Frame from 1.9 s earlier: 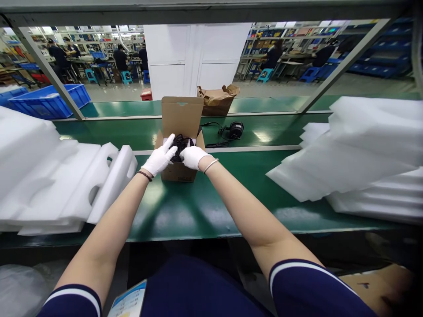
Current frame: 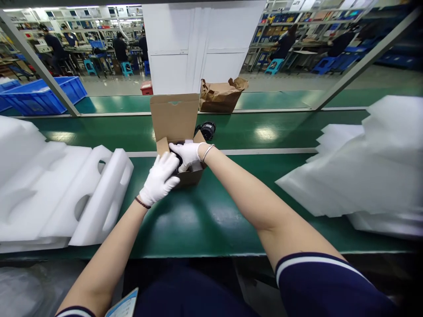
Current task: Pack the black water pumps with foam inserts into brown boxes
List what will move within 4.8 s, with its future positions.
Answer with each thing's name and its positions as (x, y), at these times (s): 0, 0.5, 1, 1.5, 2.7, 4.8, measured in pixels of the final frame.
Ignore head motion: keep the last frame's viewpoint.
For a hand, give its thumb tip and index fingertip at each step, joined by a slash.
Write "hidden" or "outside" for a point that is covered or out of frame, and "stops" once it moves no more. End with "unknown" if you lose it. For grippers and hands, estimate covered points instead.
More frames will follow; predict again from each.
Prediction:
brown cardboard box: (182, 166) (183, 161) (182, 162) (179, 162) (179, 160) (157, 130)
left hand: (180, 177)/(178, 156) (178, 180)/(184, 168) (173, 167)/(153, 149) (174, 178)/(167, 167) (178, 173)/(167, 168) unknown
right hand: (181, 170)/(168, 148) (198, 137)/(199, 123) (201, 151)/(189, 150) (196, 166)/(190, 161) (182, 170)/(179, 167) unknown

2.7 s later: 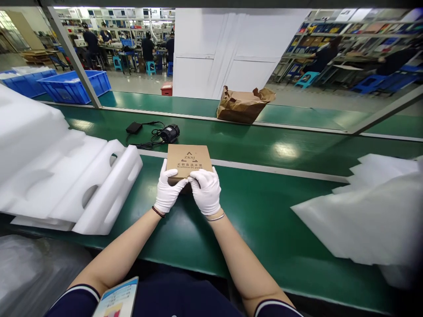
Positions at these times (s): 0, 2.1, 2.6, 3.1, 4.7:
brown cardboard box: (189, 167) (173, 134) stops
brown cardboard box: hidden hidden (177, 230) (222, 273) (183, 200)

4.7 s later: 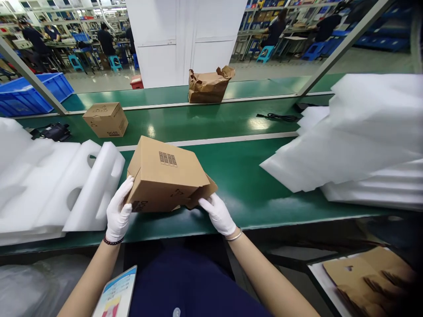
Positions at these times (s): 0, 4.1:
brown cardboard box: (167, 178) (161, 151)
right hand: (201, 197)/(197, 184) (279, 111)/(271, 103)

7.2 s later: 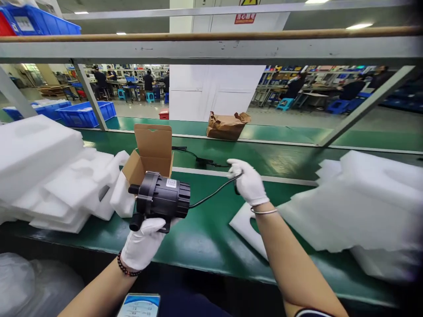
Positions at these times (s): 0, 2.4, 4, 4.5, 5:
white foam insert: (251, 229) (179, 226) (175, 219) (173, 225) (177, 227)
white foam insert: (122, 195) (122, 195) (142, 230) (139, 227) (140, 214)
black water pump with cord: (162, 197) (153, 218) (152, 227) (158, 231) (158, 231)
left hand: (163, 218)/(157, 187) (144, 227)/(118, 213) (145, 225)/(150, 219) (133, 219)/(139, 211) (183, 243)/(179, 215)
right hand: (233, 167)/(226, 167) (146, 230)/(153, 230) (157, 236)/(153, 239) (169, 225)/(174, 215) (239, 296)/(245, 304)

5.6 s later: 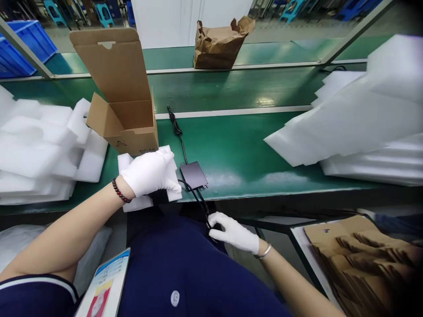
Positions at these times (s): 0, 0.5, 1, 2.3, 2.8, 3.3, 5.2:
white foam insert: (170, 173) (170, 178) (170, 179) (158, 167) (144, 100) (144, 116) (151, 124)
white foam insert: (131, 182) (127, 190) (127, 190) (92, 186) (99, 104) (108, 118) (122, 134)
black water pump with cord: (153, 182) (153, 182) (153, 185) (135, 170) (129, 111) (132, 125) (144, 123)
black power adapter with cable: (194, 175) (194, 175) (194, 175) (194, 175) (194, 175) (194, 175) (107, 73)
left hand: (178, 188)/(169, 166) (161, 122)/(166, 152) (165, 154)/(167, 152) unknown
right hand: (212, 231)/(213, 230) (179, 132)/(173, 141) (156, 161)/(168, 165) (154, 157)/(152, 144) (140, 100)/(147, 101) (143, 119)/(143, 120) (129, 83)/(127, 62)

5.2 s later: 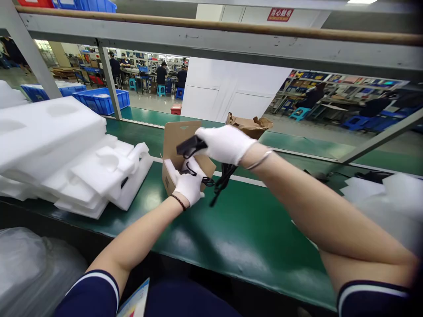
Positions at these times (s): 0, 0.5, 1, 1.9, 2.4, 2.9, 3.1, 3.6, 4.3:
black water pump with cord: (184, 171) (187, 180) (189, 181) (188, 179) (187, 177) (188, 175) (191, 173) (190, 177) (182, 177)
left hand: (203, 191)/(199, 173) (195, 196)/(201, 187) (204, 195)/(198, 191) (191, 161)/(186, 164) (179, 169)/(177, 166) (187, 190)/(196, 153) (191, 190)/(194, 160) (188, 189)/(190, 167) (156, 171)/(152, 151)

